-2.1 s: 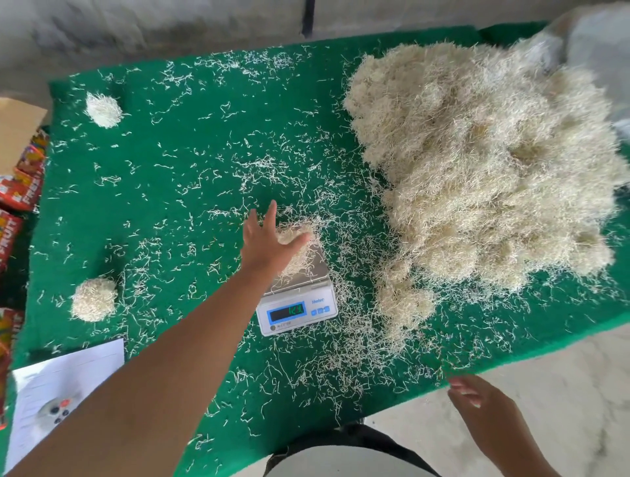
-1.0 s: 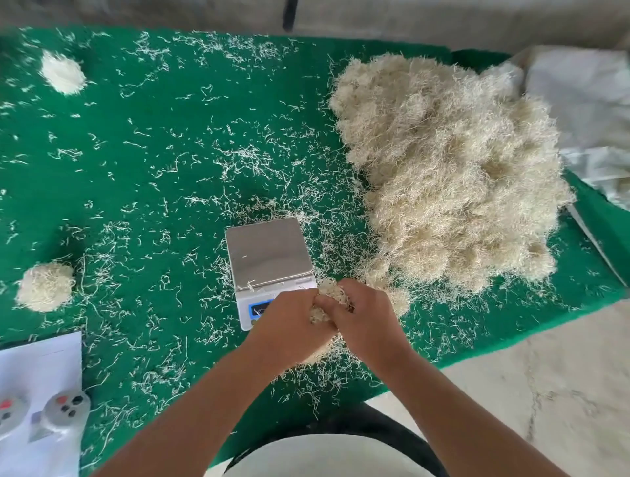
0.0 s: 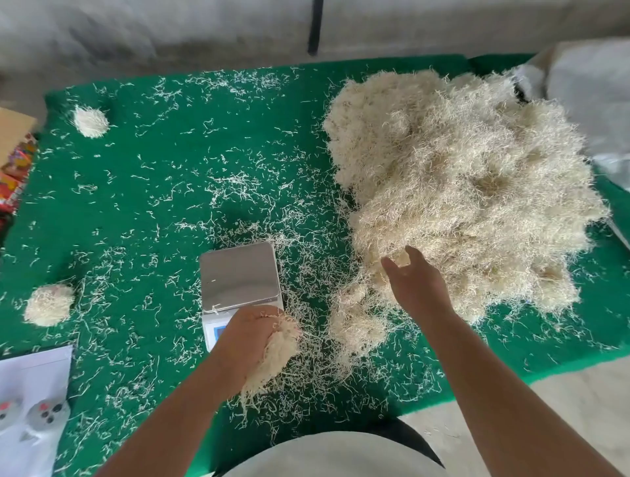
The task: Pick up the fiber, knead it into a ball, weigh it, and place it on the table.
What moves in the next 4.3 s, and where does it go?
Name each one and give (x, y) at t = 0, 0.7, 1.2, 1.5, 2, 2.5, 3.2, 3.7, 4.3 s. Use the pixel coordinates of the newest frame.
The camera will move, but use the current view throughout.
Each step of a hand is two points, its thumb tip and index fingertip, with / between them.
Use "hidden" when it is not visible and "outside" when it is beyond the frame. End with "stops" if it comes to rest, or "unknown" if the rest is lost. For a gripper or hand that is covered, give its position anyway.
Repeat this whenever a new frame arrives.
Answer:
cream fiber ball: (271, 349) (326, 268) (290, 258) (270, 252) hidden hidden (213, 258) (213, 331) (249, 316)
left hand: (280, 329)/(293, 328) (326, 235)/(350, 240) (310, 241)/(313, 244) (252, 213)/(273, 220) (336, 230)/(337, 236) (295, 273)/(292, 298) (227, 264)/(210, 248) (218, 343)/(214, 324) (258, 324)/(246, 305)
right hand: (383, 257)/(406, 244) (328, 221)/(330, 257) (304, 236)/(267, 258) (328, 220)/(290, 252) (327, 252)/(314, 268) (285, 275)/(259, 306) (340, 341)/(318, 354) (339, 341)/(315, 353) (345, 347)/(322, 357)

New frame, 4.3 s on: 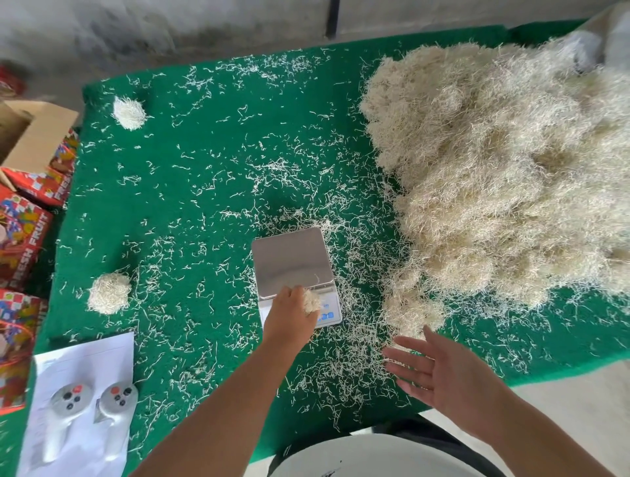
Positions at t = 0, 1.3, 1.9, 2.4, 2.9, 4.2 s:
cream fiber ball: (306, 302) (289, 256) (289, 256) (289, 256) (298, 259) hidden
left hand: (317, 310)/(303, 291) (251, 272)/(242, 272) (239, 291)/(241, 286) (265, 272)/(244, 266) (310, 277)/(303, 244) (407, 229)/(386, 206)
right hand: (421, 332)/(395, 342) (411, 337)/(390, 348) (401, 337)/(382, 346) (412, 344)/(391, 352) (432, 358)/(412, 363) (356, 224)/(323, 253)

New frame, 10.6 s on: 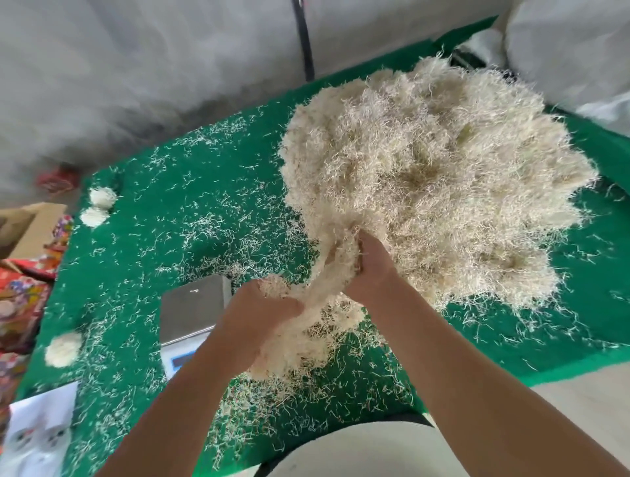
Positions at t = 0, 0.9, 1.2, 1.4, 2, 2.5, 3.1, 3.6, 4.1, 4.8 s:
cream fiber ball: (285, 315) (266, 274) (308, 235) (321, 230) (286, 204) (300, 187) (271, 198) (271, 219) (236, 260) (304, 285)
left hand: (309, 300)/(271, 282) (285, 253)/(265, 234) (288, 207)/(309, 222) (311, 219)/(330, 228) (248, 150)/(291, 170) (277, 172)/(297, 145) (247, 173)/(268, 143) (281, 190)/(277, 217) (229, 236)/(237, 211) (310, 301)/(312, 285)
right hand: (345, 233)/(330, 239) (372, 257)/(398, 235) (308, 229)/(303, 193) (315, 220)/(302, 232) (275, 214)/(253, 217) (299, 116)/(238, 152) (281, 171)/(229, 188) (289, 164)/(226, 205) (345, 339)/(337, 319) (316, 269)/(316, 266)

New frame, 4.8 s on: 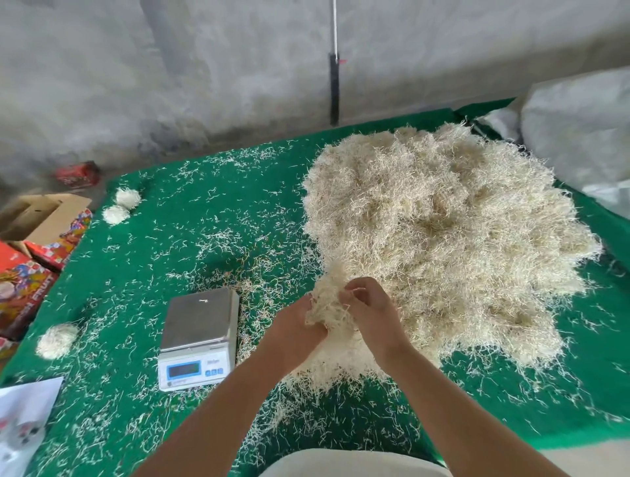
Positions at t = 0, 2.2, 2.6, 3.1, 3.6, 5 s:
cream fiber ball: (328, 307) (252, 279) (287, 266) (288, 286) (275, 321) hidden
left hand: (331, 323)/(336, 308) (245, 237)/(268, 241) (281, 259)/(280, 251) (281, 280)/(290, 261) (279, 303)/(282, 302) (166, 293)/(175, 302)
right hand: (341, 293)/(341, 291) (335, 263)/(350, 224) (295, 252)/(280, 243) (292, 273)/(266, 288) (269, 317)/(258, 320) unknown

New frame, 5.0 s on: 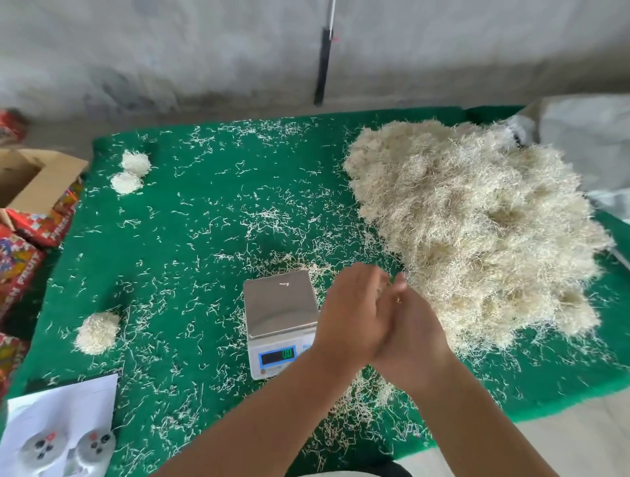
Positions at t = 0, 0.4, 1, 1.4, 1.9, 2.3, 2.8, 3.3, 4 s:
cream fiber ball: hidden (385, 293) (371, 283) (353, 332) (286, 284) (278, 291) (276, 299) stops
left hand: (395, 276)/(381, 285) (363, 258)/(376, 248) (360, 244)/(358, 278) (336, 309)/(348, 296) (225, 351)/(235, 342) (192, 389)/(203, 380) (210, 357)/(221, 350) (208, 363)/(218, 357) (213, 347)/(224, 340)

